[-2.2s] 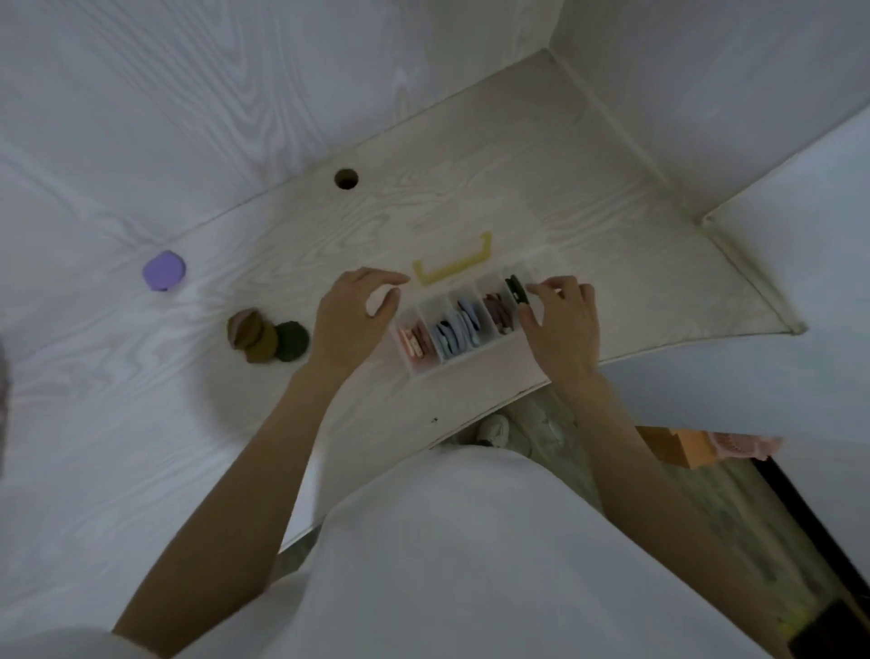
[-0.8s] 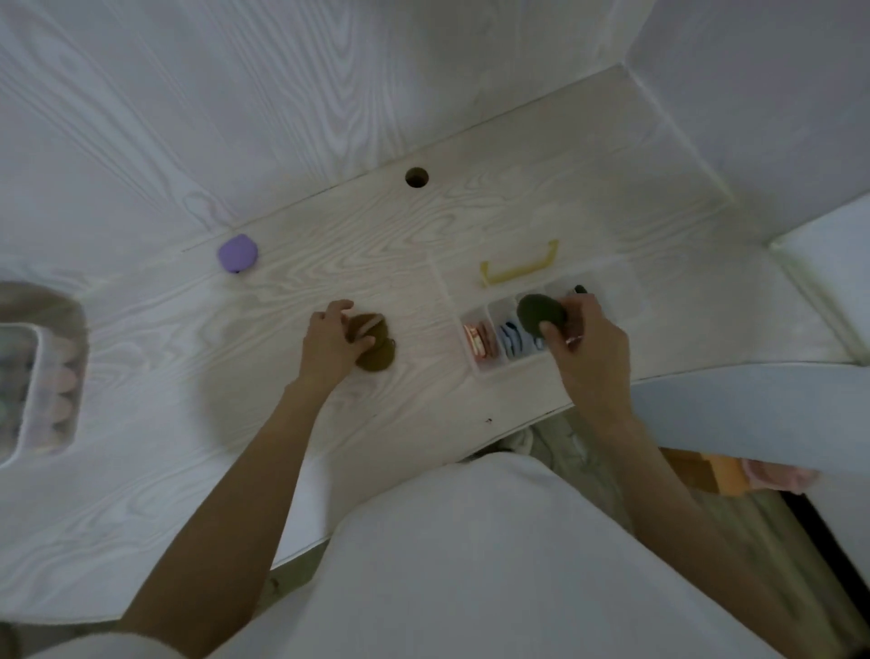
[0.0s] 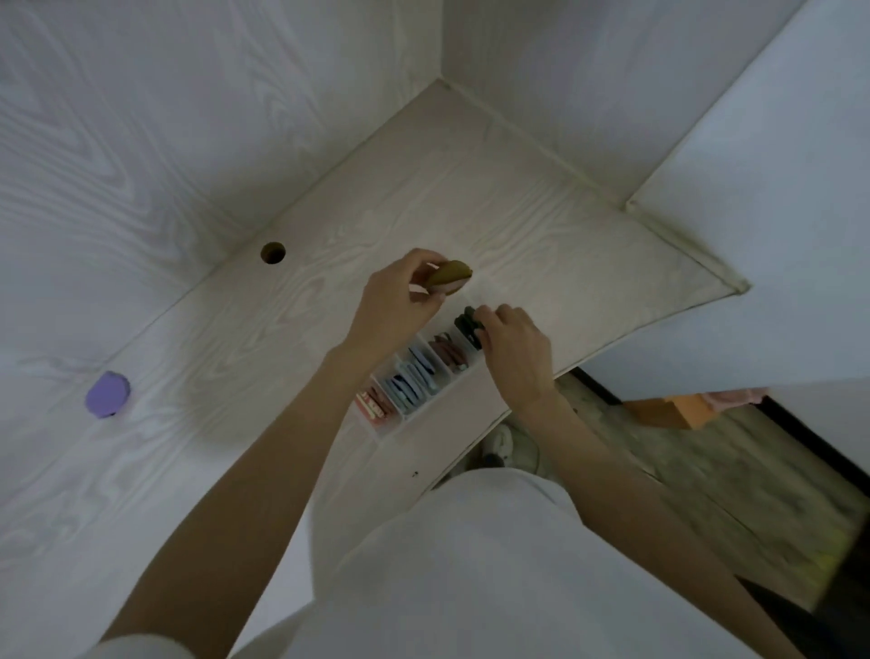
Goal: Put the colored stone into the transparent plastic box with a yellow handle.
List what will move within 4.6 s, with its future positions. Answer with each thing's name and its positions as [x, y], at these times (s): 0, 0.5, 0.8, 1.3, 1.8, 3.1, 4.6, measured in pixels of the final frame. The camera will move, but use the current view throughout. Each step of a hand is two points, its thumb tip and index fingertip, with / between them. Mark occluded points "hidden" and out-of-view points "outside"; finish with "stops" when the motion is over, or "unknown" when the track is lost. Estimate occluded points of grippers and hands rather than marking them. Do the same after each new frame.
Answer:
brown flat stone: [449, 276] [496, 302] [487, 323] [493, 319] [493, 319] hidden hidden
olive-brown flat stone: [187, 511] [187, 511] [187, 511] [187, 511] [216, 481] [492, 314] [493, 319]
purple flat stone: [107, 394] [107, 394] [107, 394] [107, 394] [108, 393] [446, 284] [493, 299]
left hand: [444, 293]/[446, 263] [491, 298]/[499, 291] [476, 305]/[500, 290] [251, 416]/[254, 401] [116, 406]/[107, 399] [450, 283]/[453, 274] [477, 315]/[478, 292]
right hand: [487, 338]/[483, 321] [494, 339]/[490, 329] [496, 336]/[492, 329] [326, 380]/[320, 376] [274, 450]/[281, 426] [499, 319]/[505, 316] [501, 295]/[509, 295]

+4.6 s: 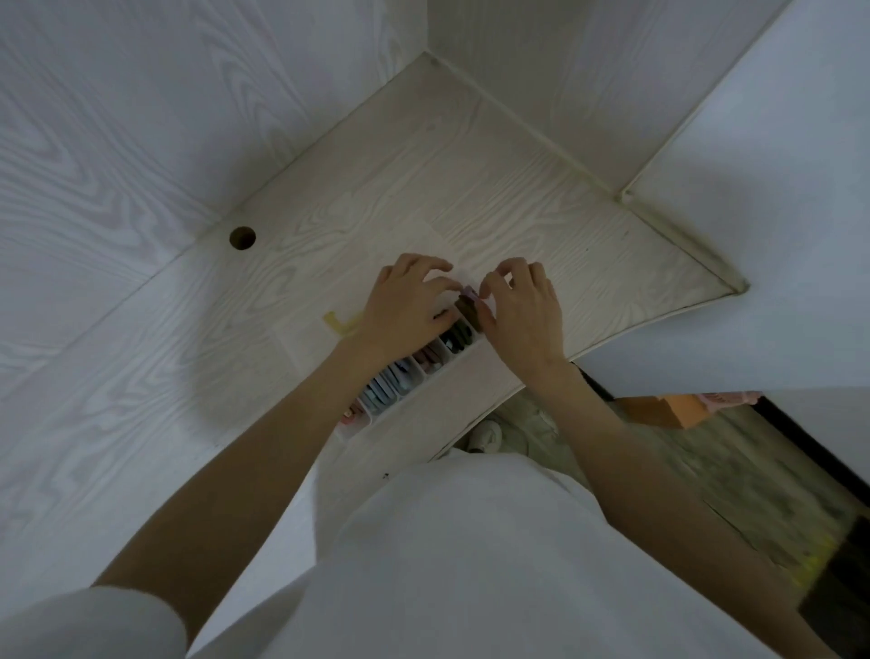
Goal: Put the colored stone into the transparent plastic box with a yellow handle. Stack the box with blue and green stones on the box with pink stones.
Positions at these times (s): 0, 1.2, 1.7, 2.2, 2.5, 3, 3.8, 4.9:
clear plastic box with yellow handle: [411, 365] [411, 365] [411, 365] [401, 354] [416, 352] [420, 347] [403, 153] [393, 86]
left hand: [454, 310]/[457, 285] [456, 319]/[461, 317] [341, 312]/[343, 292] [231, 337]/[283, 329] [374, 377]/[342, 347] [410, 387]/[347, 339] [373, 204]/[342, 200] [121, 504]/[119, 484]
right hand: [480, 289]/[489, 290] [476, 297]/[488, 311] [483, 274]/[483, 274] [480, 203]/[445, 228] [462, 329]/[460, 300] [458, 350]/[461, 289] [454, 158]/[454, 145] [228, 358]/[226, 351]

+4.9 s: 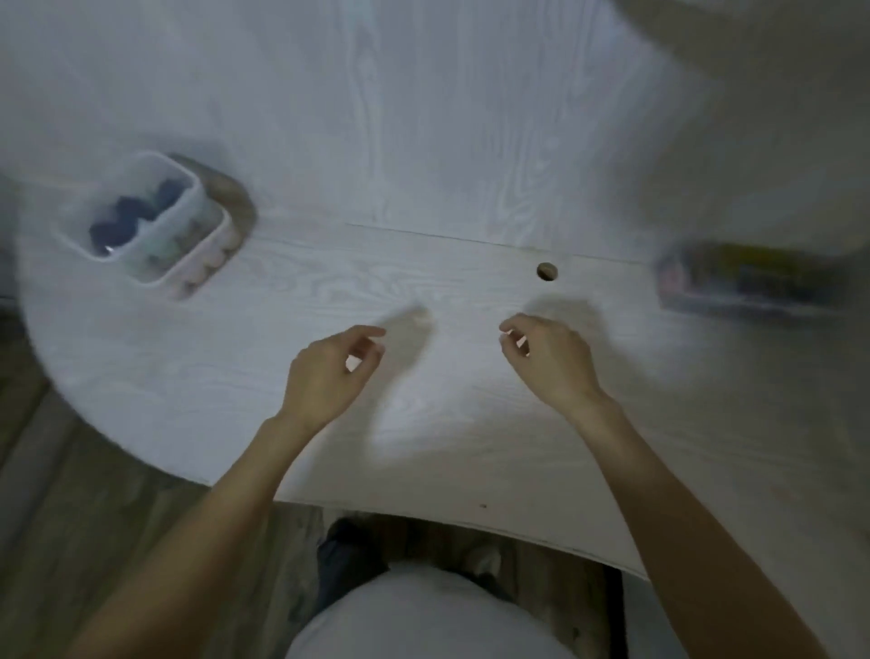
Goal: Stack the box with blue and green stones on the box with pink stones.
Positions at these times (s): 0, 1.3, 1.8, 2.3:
stacked clear boxes of blue, green and pink stones: [147, 221] [279, 271] [763, 414] outside
left hand: [381, 343]/[386, 332] [265, 276]/[275, 273] [651, 395]/[633, 360] [868, 258]/[796, 250]
right hand: [505, 333]/[501, 327] [384, 291]/[401, 294] [800, 435]/[768, 417] outside

